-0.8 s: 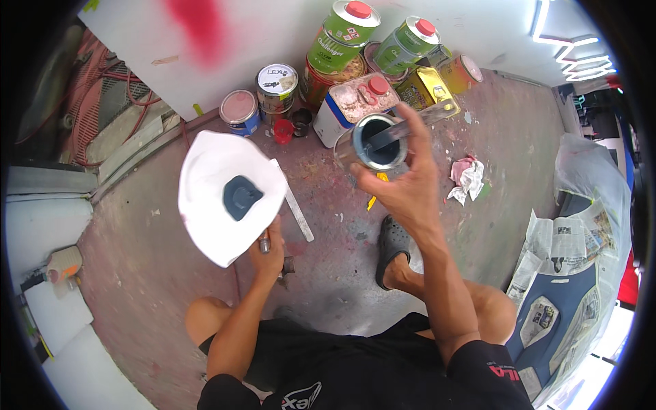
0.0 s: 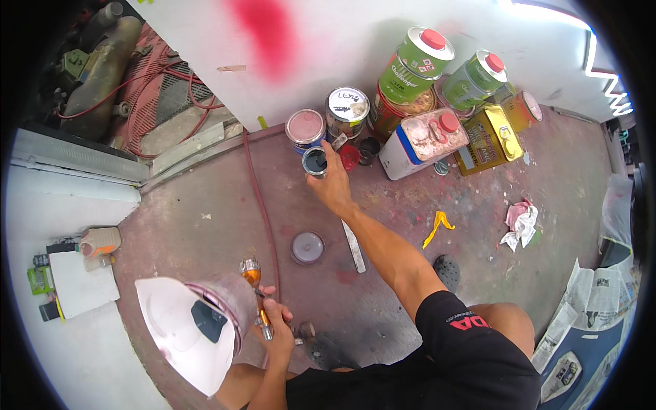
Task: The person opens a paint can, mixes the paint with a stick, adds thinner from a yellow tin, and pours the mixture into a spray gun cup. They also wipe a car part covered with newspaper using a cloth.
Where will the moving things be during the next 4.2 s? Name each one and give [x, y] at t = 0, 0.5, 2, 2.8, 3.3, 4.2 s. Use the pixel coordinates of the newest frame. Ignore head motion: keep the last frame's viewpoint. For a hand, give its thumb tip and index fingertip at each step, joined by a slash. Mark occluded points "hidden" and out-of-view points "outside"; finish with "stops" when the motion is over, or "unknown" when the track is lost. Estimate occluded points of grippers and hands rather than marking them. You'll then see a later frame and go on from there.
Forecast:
spray gun with cup and white paper strainer: [210, 320] [225, 300] [455, 206] [480, 209] [479, 207] [390, 241]
yellow thinner tin: [489, 139] [489, 139] [582, 192] [596, 215] [593, 215] [511, 137]
left hand: [264, 299]/[264, 288] [279, 290]/[279, 280] [445, 237]/[430, 224] [462, 238]/[448, 225] [466, 236]/[449, 225] [389, 280]/[389, 273]
right hand: [309, 177]/[325, 140] [314, 208]/[324, 163] [553, 224]/[588, 187] [563, 235]/[597, 208] [560, 237]/[597, 208] [491, 151]/[516, 148]

